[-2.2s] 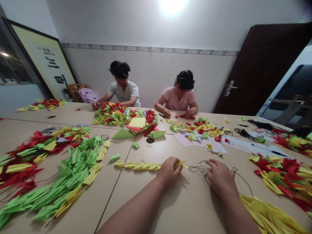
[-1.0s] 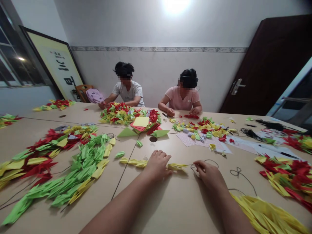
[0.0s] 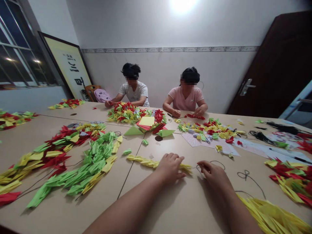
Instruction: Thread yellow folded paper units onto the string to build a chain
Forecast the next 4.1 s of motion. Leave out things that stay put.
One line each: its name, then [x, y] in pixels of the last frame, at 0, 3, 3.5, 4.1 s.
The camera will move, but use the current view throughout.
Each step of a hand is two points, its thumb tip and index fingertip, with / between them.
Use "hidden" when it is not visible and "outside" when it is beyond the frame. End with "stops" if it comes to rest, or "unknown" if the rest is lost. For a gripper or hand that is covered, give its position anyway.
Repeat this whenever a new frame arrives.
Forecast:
yellow folded paper chain on string: [155, 165] [165, 166] [171, 164] [172, 166]
left hand: [183, 175]/[182, 159] [140, 165]/[141, 155] [141, 163]/[143, 157] [141, 163]/[141, 161]

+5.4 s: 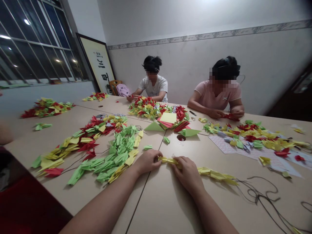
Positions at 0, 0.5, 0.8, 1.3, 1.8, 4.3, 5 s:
left hand: [162, 161]/[163, 159] [166, 162]/[163, 160] [165, 161]/[164, 160] [160, 162]/[162, 160] [162, 163]/[162, 161] [165, 168]/[164, 162] [165, 168]/[164, 162]

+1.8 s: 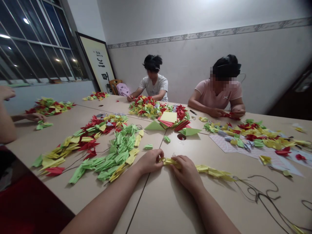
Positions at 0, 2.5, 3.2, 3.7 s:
left hand: [162, 162]/[162, 159] [166, 166]/[165, 161] stops

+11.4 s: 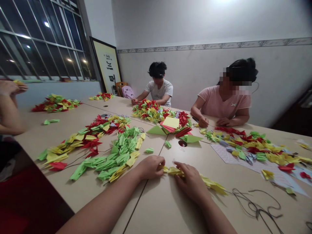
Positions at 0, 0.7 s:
right hand: [179, 175]/[173, 167] [181, 173]/[178, 174]

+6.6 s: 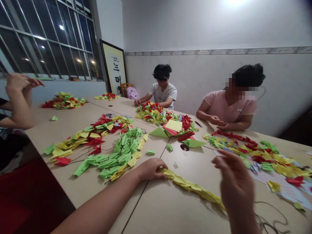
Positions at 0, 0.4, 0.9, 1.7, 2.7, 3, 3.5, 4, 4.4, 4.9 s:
yellow folded paper chain on string: [193, 187] [189, 185] [189, 185] [191, 185] [191, 186] [192, 186] [190, 181] stops
right hand: [209, 161]/[207, 154] [179, 174]/[176, 167] [178, 176]/[173, 176] [180, 178]/[176, 179] [177, 177]/[173, 179] [178, 178]/[173, 178] [183, 182]/[180, 179] [182, 180]/[179, 178] stops

